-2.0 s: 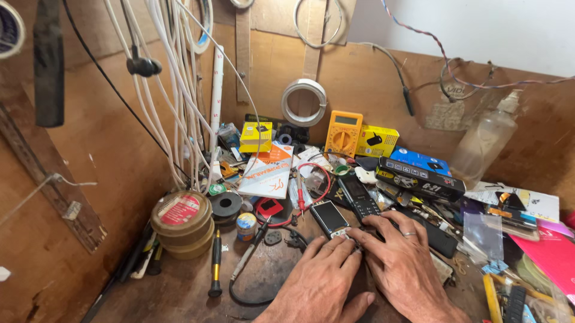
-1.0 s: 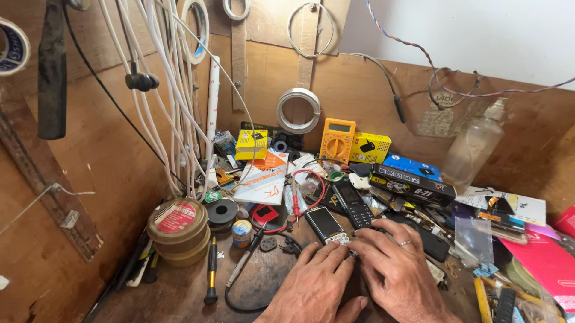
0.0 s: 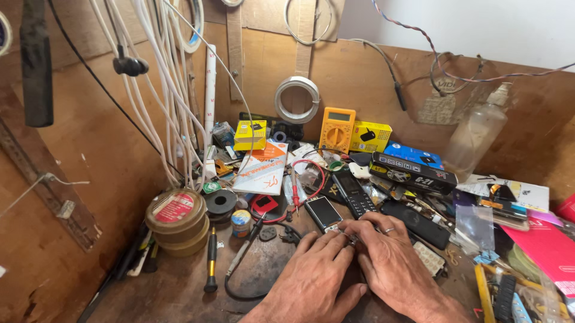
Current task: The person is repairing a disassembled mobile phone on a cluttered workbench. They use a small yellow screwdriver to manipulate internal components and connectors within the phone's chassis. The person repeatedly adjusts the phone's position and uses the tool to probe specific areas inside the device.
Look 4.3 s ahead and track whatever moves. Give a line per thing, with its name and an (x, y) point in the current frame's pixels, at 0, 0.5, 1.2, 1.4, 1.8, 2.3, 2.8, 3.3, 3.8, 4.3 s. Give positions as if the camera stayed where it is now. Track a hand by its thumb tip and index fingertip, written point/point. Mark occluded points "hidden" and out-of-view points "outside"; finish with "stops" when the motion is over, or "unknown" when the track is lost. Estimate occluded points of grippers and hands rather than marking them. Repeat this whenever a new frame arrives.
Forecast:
black phone front cover with keypad: (427, 257) (427, 257) (427, 257) (427, 257) (427, 257) (427, 257) (427, 257) (427, 257) (427, 257) (406, 247)
left hand: (359, 294)/(350, 248) (359, 295)/(348, 249) (353, 290)/(350, 248) (352, 289)/(351, 245) (337, 279)/(338, 243) (341, 280)/(342, 244) (342, 279)/(347, 240) (334, 242)/(337, 220) (372, 184)/(366, 188) (358, 189)/(353, 167)
right hand: (362, 256)/(348, 226) (382, 237)/(374, 229) (381, 245)/(377, 233) (374, 250)/(367, 241) (376, 250)/(369, 243) (375, 253)/(371, 247) (361, 248)/(356, 236) (355, 256)/(355, 231) (360, 256)/(367, 237) (397, 259)/(423, 238)

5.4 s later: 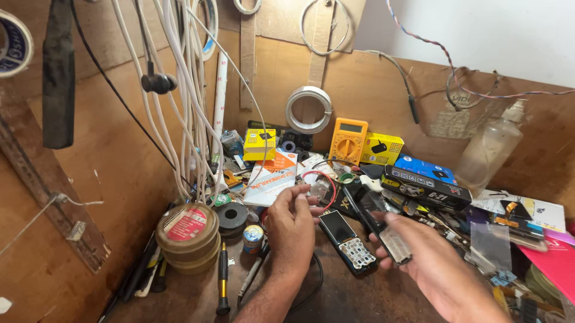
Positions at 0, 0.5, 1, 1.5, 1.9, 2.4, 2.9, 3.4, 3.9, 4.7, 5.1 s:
opened phone body with screen and circuit board: (347, 242) (342, 244) (340, 239) (343, 243) (357, 248) (376, 244) (384, 242) (385, 241) (391, 242) (376, 241) (377, 247)
black phone front cover with keypad: (381, 231) (344, 236) (341, 231) (344, 237) (353, 240) (367, 236) hidden hidden hidden (365, 237) (367, 243)
left hand: (301, 195)/(310, 189) (296, 192)/(306, 189) (298, 194)/(306, 189) (306, 199)/(312, 193) (322, 220)/(337, 206) (346, 233)/(351, 219) (354, 234)/(355, 208) (351, 224)/(351, 213) (348, 209)/(345, 198) (357, 217)/(362, 214) (355, 226)/(367, 215)
right hand: (396, 218)/(377, 222) (346, 244)/(356, 219) (338, 245)/(345, 218) (336, 261)/(348, 222) (356, 267)/(359, 236) (378, 265)/(385, 236) (395, 247)/(395, 230) (390, 256)/(391, 230) (393, 249)/(390, 232) (373, 267)/(378, 240) (383, 246)/(384, 234)

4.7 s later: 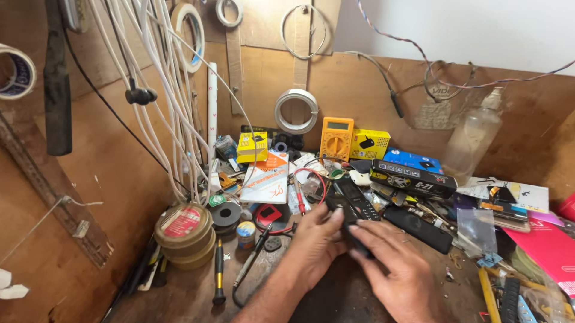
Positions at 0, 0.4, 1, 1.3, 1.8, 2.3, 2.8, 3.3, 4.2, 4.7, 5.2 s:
opened phone body with screen and circuit board: (349, 227) (351, 233) (355, 235) (345, 227) (324, 226) (332, 232) (328, 231) (326, 230) (329, 227) stops
black phone back cover: (419, 229) (419, 229) (419, 229) (413, 225) (405, 219) (408, 220) (414, 227) (428, 216) (333, 218) (329, 223) (324, 219)
left hand: (341, 208)/(346, 206) (340, 218)/(351, 206) (350, 230)/(350, 212) (333, 209)/(336, 202) (308, 190)/(330, 200) (313, 200)/(336, 207) (308, 197)/(335, 206) (305, 201)/(334, 208) (309, 200)/(325, 199) (322, 200)/(333, 198) (296, 194)/(328, 193)
right hand: (356, 254)/(358, 229) (364, 234)/(365, 223) (364, 206)/(367, 207) (372, 231)/(372, 229) (410, 223)/(421, 207) (415, 240)/(428, 224) (416, 241)/(433, 220) (444, 208)/(442, 205) (329, 240)/(348, 212) (324, 251)/(338, 213) (322, 251)/(343, 224)

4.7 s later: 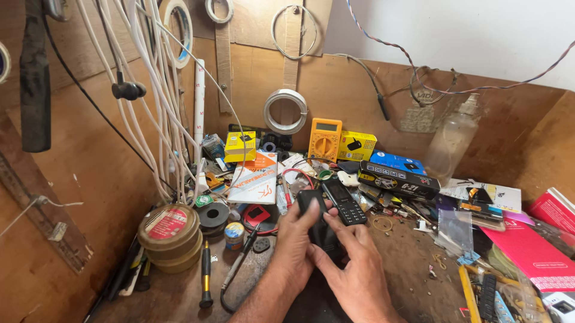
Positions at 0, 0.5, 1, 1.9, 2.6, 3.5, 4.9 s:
opened phone body with screen and circuit board: (317, 229) (316, 226) (316, 218) (327, 237) (332, 236) (330, 235) (341, 233)
black phone back cover: (321, 224) (316, 220) (360, 186) (335, 226) (334, 225) (341, 227) (355, 246)
left hand: (314, 201)/(324, 199) (288, 195)/(319, 194) (288, 193)/(319, 194) (335, 213)/(347, 201) (340, 216)/(345, 198) (329, 207)/(348, 198) (339, 212)/(356, 202)
right hand: (315, 252)/(329, 214) (314, 252)/(335, 225) (369, 224)/(373, 195) (332, 252)/(348, 192) (339, 223)/(353, 183) (332, 264)/(351, 185) (374, 212)/(371, 207)

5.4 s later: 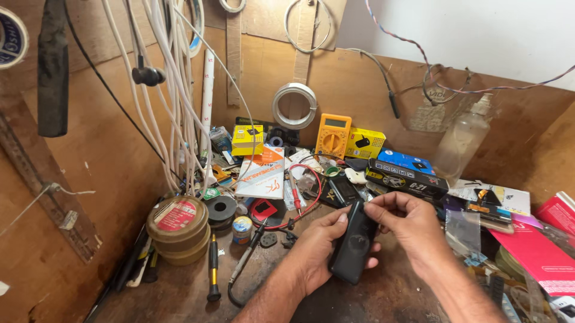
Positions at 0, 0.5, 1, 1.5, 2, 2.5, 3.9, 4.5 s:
opened phone body with screen and circuit board: (343, 242) (351, 246) (339, 222) (334, 233) (436, 220) (431, 222) stops
black phone back cover: (355, 243) (357, 243) (342, 218) (340, 231) (441, 217) (437, 219) (433, 222) (433, 222)
black keypad phone: (345, 189) (345, 189) (345, 189) (345, 189) (345, 189) hidden (348, 221) (364, 238)
left hand: (345, 213)/(367, 208) (358, 231)/(361, 222) (335, 205)/(332, 204) (327, 201)/(328, 194) (340, 205)/(334, 194) (366, 206)/(340, 175) (332, 191)/(356, 200) (349, 209)/(358, 196)
right hand: (369, 209)/(372, 205) (369, 207)/(365, 212) (344, 241)/(340, 234) (340, 247)/(337, 243) (434, 222)/(436, 223) (408, 233)/(451, 218) (386, 232)/(392, 228) (371, 238)/(370, 234)

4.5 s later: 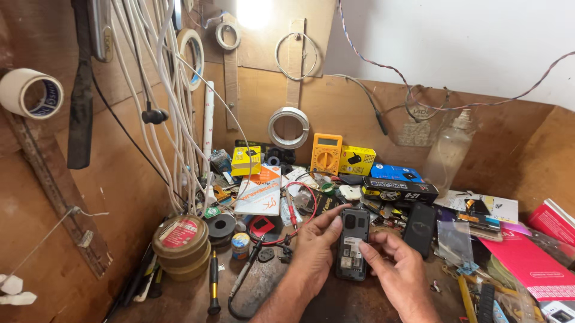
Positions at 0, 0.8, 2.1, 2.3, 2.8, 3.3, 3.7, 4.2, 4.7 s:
black keypad phone: (353, 244) (351, 249) (325, 273) (325, 273) (326, 262) (327, 256) (308, 249) (341, 264) (338, 265)
small yellow-gold screwdriver with black cap: hidden hidden hidden (131, 274) (346, 233) (380, 232) (391, 228) (398, 218) (360, 209)
left hand: (341, 219)/(349, 206) (329, 221)/(329, 205) (173, 322)/(171, 285) outside/(156, 302) (350, 255)/(335, 227) (336, 255)/(298, 225) (325, 236)/(306, 223) (352, 246)/(356, 227) (349, 245)/(353, 225)
right hand: (364, 246)/(364, 242) (363, 243)/(368, 238) (207, 311)/(197, 286) (205, 317)/(197, 285) (333, 248)/(334, 234) (376, 223)/(374, 215) (379, 231)/(387, 215) (392, 220)/(433, 188) (353, 215)/(380, 184)

